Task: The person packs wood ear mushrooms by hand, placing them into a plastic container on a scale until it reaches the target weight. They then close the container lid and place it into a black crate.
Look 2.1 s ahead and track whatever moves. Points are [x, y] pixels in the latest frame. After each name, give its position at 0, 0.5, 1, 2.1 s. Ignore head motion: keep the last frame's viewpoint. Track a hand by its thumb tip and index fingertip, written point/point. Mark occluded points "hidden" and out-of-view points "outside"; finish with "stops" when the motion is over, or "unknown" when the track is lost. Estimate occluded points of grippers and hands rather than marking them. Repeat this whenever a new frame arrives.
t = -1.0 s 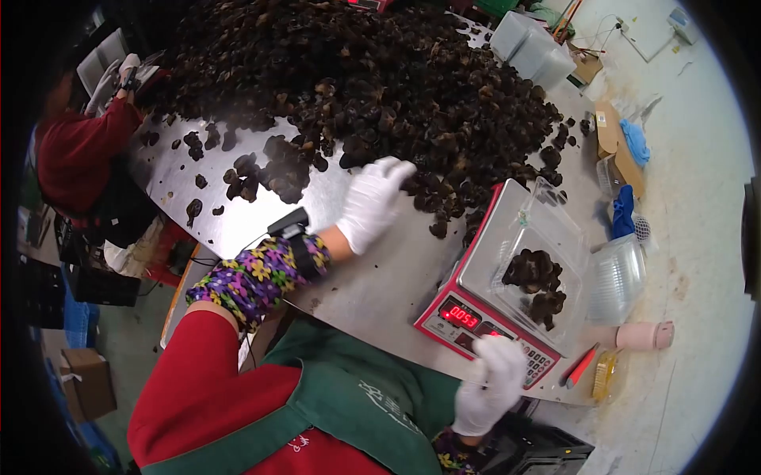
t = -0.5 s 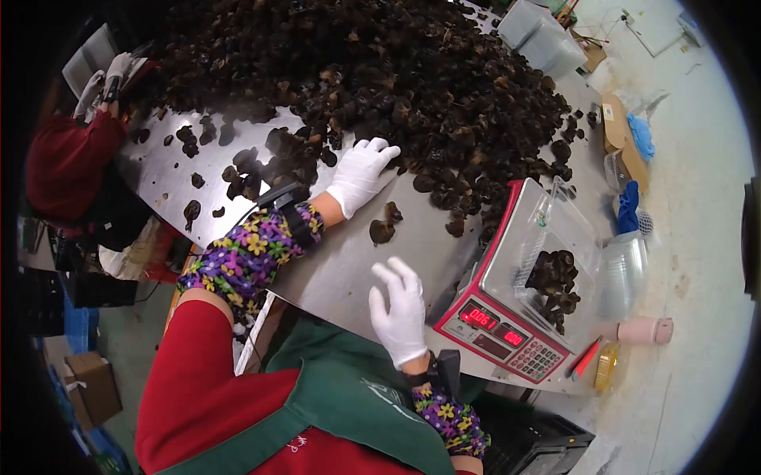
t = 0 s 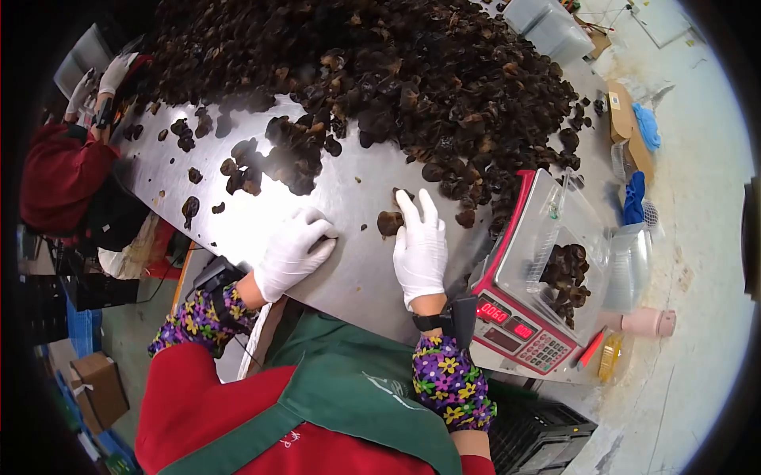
round dark wood ear mushroom: [389, 222] [373, 226] hidden hidden
small brown wood ear mushroom: [404, 196] [403, 235] hidden hidden
left hand: [333, 246]/[331, 234] [389, 240]/[387, 181] [269, 265]/[262, 264] [300, 172]/[302, 160]
right hand: [407, 228]/[409, 194] [410, 249]/[413, 245] [575, 312]/[591, 295] [385, 301]/[384, 288]

